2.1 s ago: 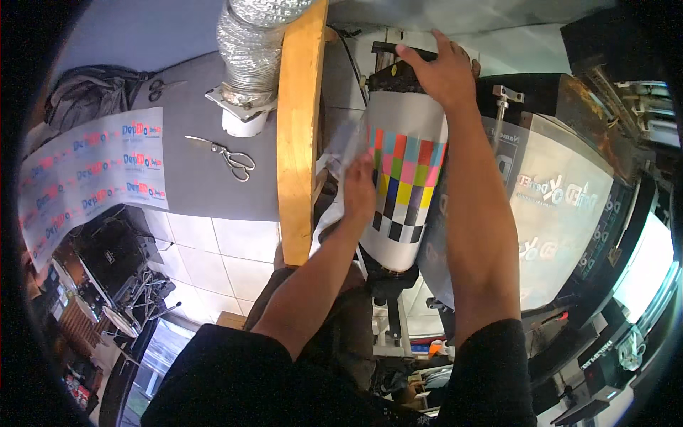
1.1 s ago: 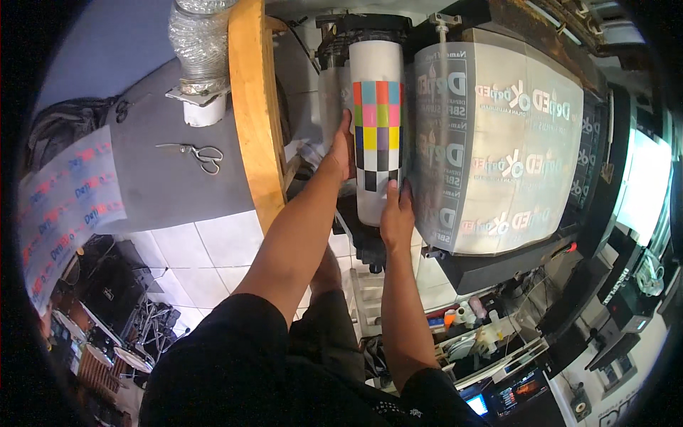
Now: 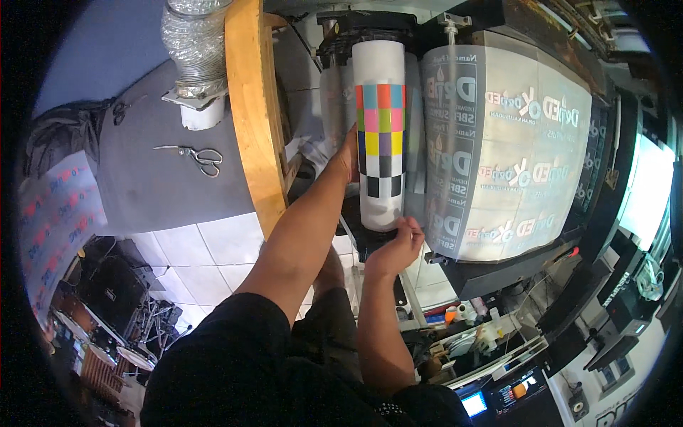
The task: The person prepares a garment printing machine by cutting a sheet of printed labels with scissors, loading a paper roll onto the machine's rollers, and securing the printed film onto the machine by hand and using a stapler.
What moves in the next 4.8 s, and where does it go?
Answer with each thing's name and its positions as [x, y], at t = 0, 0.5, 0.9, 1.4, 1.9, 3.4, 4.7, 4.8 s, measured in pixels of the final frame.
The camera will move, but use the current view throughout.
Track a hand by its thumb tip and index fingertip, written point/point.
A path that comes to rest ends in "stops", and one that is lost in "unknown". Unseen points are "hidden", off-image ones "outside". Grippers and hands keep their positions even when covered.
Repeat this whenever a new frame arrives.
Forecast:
white film roll with colored checker pattern: [380, 136] [377, 132] [386, 141] [392, 146] [390, 146] hidden [382, 153] [382, 153]
long translucent film with mirrored white logos: [504, 155] [504, 155] [504, 155] [504, 155] [504, 155] [472, 145] [470, 156] [471, 154]
left hand: [362, 105]/[391, 124] [345, 103]/[372, 112] [371, 114]/[391, 98] [373, 124]/[386, 122] [374, 123]/[383, 120] [362, 67]/[376, 49] [368, 72]/[387, 71] [366, 85]/[388, 83]
right hand: [403, 219]/[409, 216] [383, 223]/[396, 221] [383, 233]/[393, 228] [397, 230]/[414, 232] [393, 221]/[393, 217] [400, 277]/[403, 234] [363, 252]/[371, 221] [366, 256]/[374, 224]

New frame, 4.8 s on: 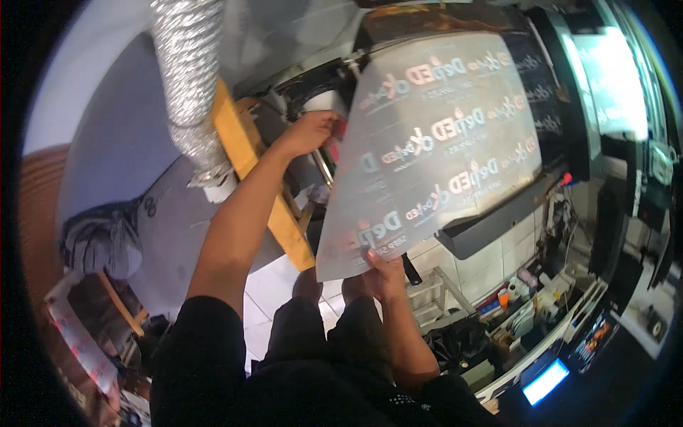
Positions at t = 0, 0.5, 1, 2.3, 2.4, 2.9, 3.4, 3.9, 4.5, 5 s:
long translucent film with mirrored white logos: [422, 144] [411, 159] [408, 153] [407, 154] [409, 159] [395, 154] [397, 133] [396, 131] [398, 142] [396, 139]
left hand: [328, 130]/[344, 121] [344, 144]/[348, 136] [316, 100]/[334, 109] [330, 109]/[330, 112] [331, 108]/[331, 111] [325, 104]/[328, 108] [321, 90]/[325, 89] [326, 90]/[334, 93] [334, 99]/[343, 97] [351, 87]/[360, 90]
right hand: [368, 249]/[371, 226] [391, 239]/[388, 226] [390, 230]/[395, 222] [359, 230]/[367, 222] [361, 232]/[371, 222] [365, 227]/[375, 214] [371, 218]/[377, 208] [372, 211]/[376, 206] [375, 219]/[381, 211] [388, 217]/[395, 211]

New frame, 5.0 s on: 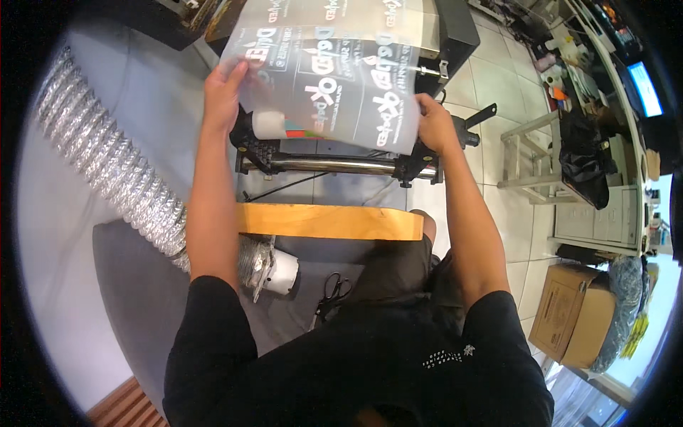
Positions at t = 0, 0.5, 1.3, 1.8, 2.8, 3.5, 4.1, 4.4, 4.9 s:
long translucent film with mirrored white logos: [331, 64] [366, 70] [337, 60] [340, 54] [337, 33] [336, 28] [310, 11] [345, 24] [333, 11]
left hand: [247, 61]/[255, 57] [250, 47]/[255, 42] [260, 85]/[261, 80] [264, 110]/[265, 86] [261, 87]/[262, 85] [251, 95]/[250, 95] [227, 102]/[222, 98] [381, 123]/[368, 132] [383, 110]/[364, 130]
right hand: [409, 109]/[407, 102] [418, 119]/[414, 95] [411, 91]/[412, 92] [410, 90]/[411, 94] [407, 95]/[410, 90] [405, 98]/[411, 97] [387, 100]/[383, 101] [404, 108]/[403, 108] [391, 121]/[385, 119]

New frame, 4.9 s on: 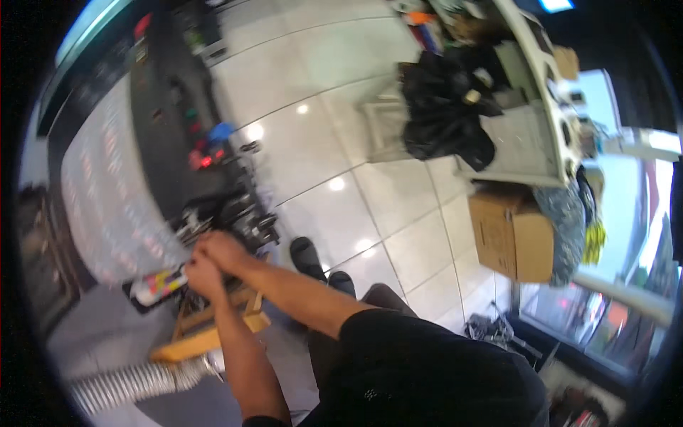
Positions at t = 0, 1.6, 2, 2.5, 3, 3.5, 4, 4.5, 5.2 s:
long translucent film with mirrored white logos: [112, 197] [110, 231] [131, 220] [144, 221] [137, 227] [126, 226] [121, 218] [126, 208] [129, 203]
blue stapler: hidden [586, 84] [323, 259] [236, 233] [252, 231] stops
left hand: [195, 246]/[197, 258] [188, 267]/[192, 277] [204, 248]/[206, 258] [209, 242]/[209, 250] [206, 245]/[205, 254] [200, 244]/[201, 250] [213, 253]/[203, 252] [132, 272]/[120, 261] [131, 263]/[130, 259]
right hand: [204, 253]/[201, 250] [586, 92]/[585, 83] [341, 278]/[316, 241] [233, 241]/[248, 228] [248, 242]/[264, 223] [217, 247]/[208, 242] [205, 240]/[200, 236] [209, 225]/[217, 220] [211, 212]/[215, 209]

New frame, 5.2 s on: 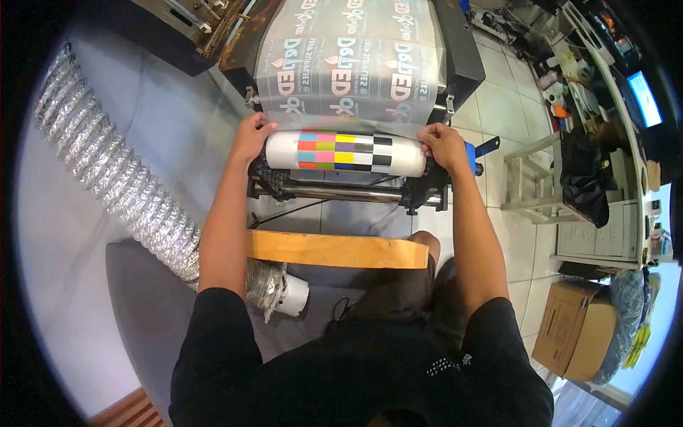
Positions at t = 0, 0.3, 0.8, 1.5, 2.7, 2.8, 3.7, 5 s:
blue stapler: [471, 158] [471, 158] [471, 158] [471, 158] [471, 158] [471, 158] hidden [277, 84]
right hand: [422, 132]/[422, 133] [420, 132]/[423, 133] [421, 130]/[425, 131] [424, 127]/[426, 129] [422, 127]/[421, 128] [421, 126]/[420, 127] [433, 128]/[438, 124] [269, 59]/[267, 54]

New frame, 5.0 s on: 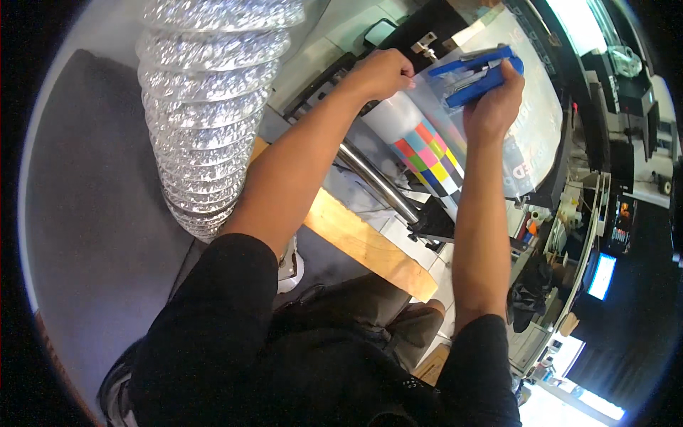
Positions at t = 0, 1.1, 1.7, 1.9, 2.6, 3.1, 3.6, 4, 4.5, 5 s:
long translucent film with mirrored white logos: [507, 123] [503, 104] [505, 103] [509, 105] [489, 108] [492, 107] [498, 105] [512, 108] [527, 127] [531, 132]
blue stapler: [477, 76] [424, 50] [417, 52] [420, 51] [476, 246] [472, 236] [481, 234] [489, 232] [499, 229] [499, 207]
left hand: [410, 81]/[404, 75] [413, 87]/[413, 67] [403, 83]/[406, 70] [406, 81]/[408, 67] [393, 76]/[392, 70] [387, 66]/[386, 62] [461, 100]/[449, 84] [502, 192]/[499, 186] [503, 192]/[502, 187] [505, 198]/[503, 192]
right hand: [505, 59]/[496, 46] [410, 41]/[435, 31] [403, 32]/[430, 28] [407, 31]/[434, 29] [502, 218]/[498, 213] [487, 198]/[488, 190] [483, 191]/[482, 185] [484, 192]/[481, 182] [528, 238]/[515, 233] [523, 229]/[511, 213]

